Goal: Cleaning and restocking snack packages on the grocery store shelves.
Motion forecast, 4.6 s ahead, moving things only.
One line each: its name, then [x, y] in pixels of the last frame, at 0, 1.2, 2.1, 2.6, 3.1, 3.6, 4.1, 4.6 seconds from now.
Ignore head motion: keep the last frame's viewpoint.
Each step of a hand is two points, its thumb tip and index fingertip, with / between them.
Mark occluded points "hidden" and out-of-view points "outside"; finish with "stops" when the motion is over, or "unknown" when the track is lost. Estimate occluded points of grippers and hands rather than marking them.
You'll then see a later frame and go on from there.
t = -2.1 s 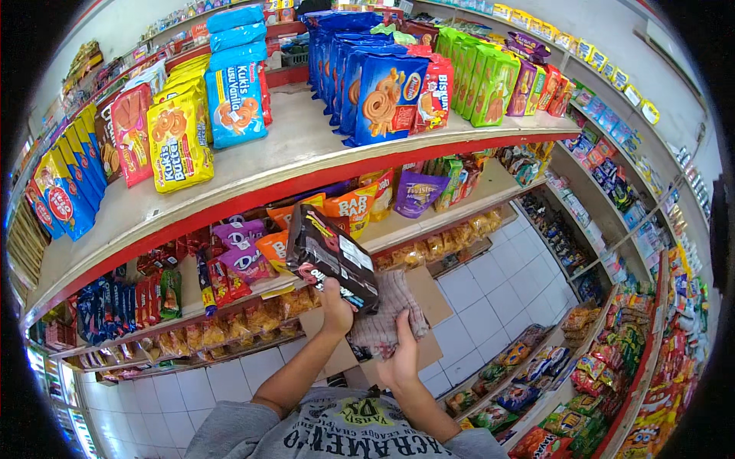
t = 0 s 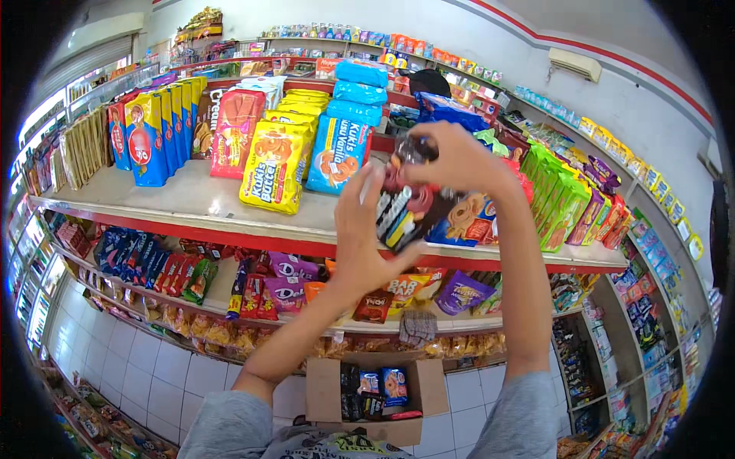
dark Kukis Mochachino cookie pack: [411, 201] [399, 137] [373, 157] [396, 151] [392, 144] [391, 147] [393, 139] [386, 140]
left hand: [420, 241]/[378, 174] [364, 206]/[357, 181] [376, 181]/[356, 134] [362, 159]/[350, 128] [361, 189]/[365, 156] stops
right hand: [411, 177]/[409, 146] [398, 106]/[403, 91] [398, 158]/[373, 104] [410, 137]/[408, 123] [402, 113]/[401, 104] [397, 117]/[396, 113] [396, 104]/[394, 99] [390, 107]/[388, 97]

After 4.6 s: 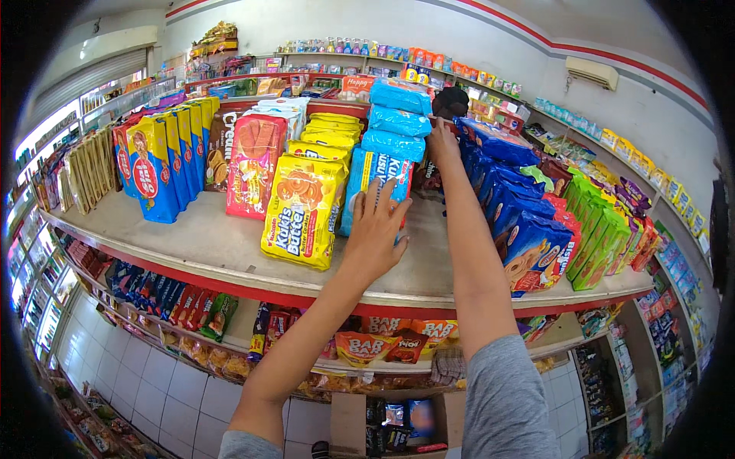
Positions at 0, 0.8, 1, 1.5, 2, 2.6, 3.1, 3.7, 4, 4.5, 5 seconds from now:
dark Kukis Mochachino cookie pack: [395, 439] [395, 439] [395, 439] [395, 439] [395, 439] [395, 439] [389, 432] [431, 426] [398, 422] [369, 433] [374, 416]
grey checked cleaning cloth: [448, 365] [448, 365] [448, 365] [448, 365] [448, 365] [448, 365] [448, 365] [448, 365] [448, 365] [462, 360] [373, 452]
left hand: [407, 236]/[411, 201] [416, 241]/[419, 204] [417, 245]/[420, 206] [415, 247]/[422, 211] [415, 279]/[422, 256] [398, 439]/[405, 422] [397, 439]/[401, 428] [393, 411]/[411, 400] [367, 405]/[398, 403] [342, 415]/[369, 416] [370, 413]/[387, 395]
right hand: [432, 134]/[429, 122] [439, 144]/[438, 128] [436, 152]/[437, 129] [431, 173]/[444, 138] [454, 274]/[457, 247] outside outside [441, 432]/[442, 414] [443, 392]/[438, 386] [458, 368]/[462, 354] [368, 456]/[391, 434]

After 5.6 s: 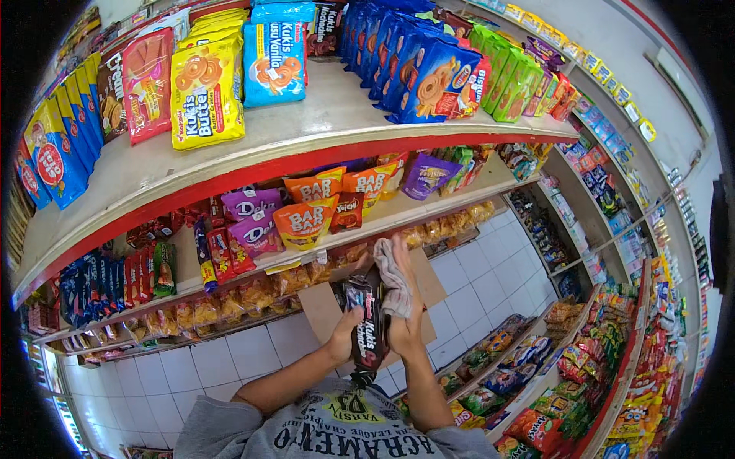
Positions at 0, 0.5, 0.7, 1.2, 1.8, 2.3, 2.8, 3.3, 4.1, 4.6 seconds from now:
dark Kukis Mochachino cookie pack: [365, 324] [392, 318] [406, 322] [407, 335] [420, 331] [414, 310] [387, 297] [367, 257] [376, 254] [387, 251]
grey checked cleaning cloth: [393, 279] [424, 323] [446, 285] [445, 321] [461, 311] [466, 264] [438, 308] [457, 304] [422, 300] [424, 308]
left hand: [352, 298]/[375, 283] [391, 325]/[398, 268] [405, 333]/[411, 269] [417, 351]/[419, 277] [422, 357]/[426, 272] [402, 335]/[413, 258] [346, 269]/[377, 262] [325, 250]/[368, 224] [337, 263]/[353, 234] [352, 262]/[367, 241]
right hand: [389, 304]/[394, 261] [418, 334]/[420, 300] [433, 299]/[436, 272] [441, 326]/[441, 298] [455, 340]/[443, 301] [477, 275]/[462, 257] [438, 317]/[429, 295] [465, 315]/[463, 299] [418, 309]/[418, 295] [439, 304]/[427, 289]

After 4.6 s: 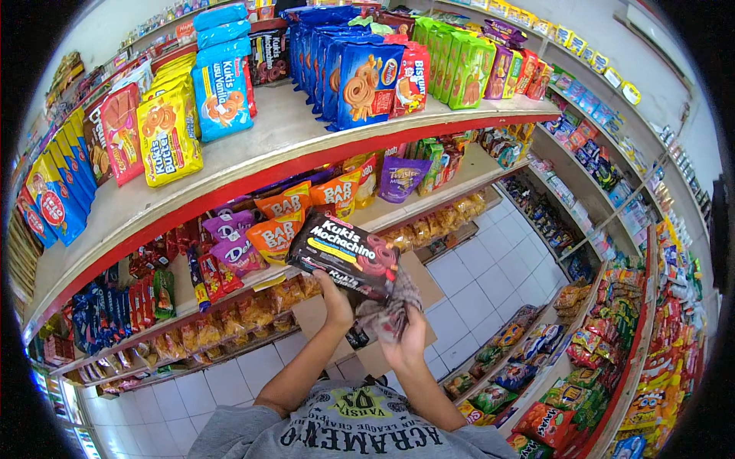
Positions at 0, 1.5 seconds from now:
dark Kukis Mochachino cookie pack: [345, 255] [388, 263]
grey checked cleaning cloth: [388, 308] [397, 321]
left hand: [308, 269]/[328, 247] [375, 260]/[363, 231]
right hand: [405, 302]/[392, 288] [391, 343]/[413, 301]

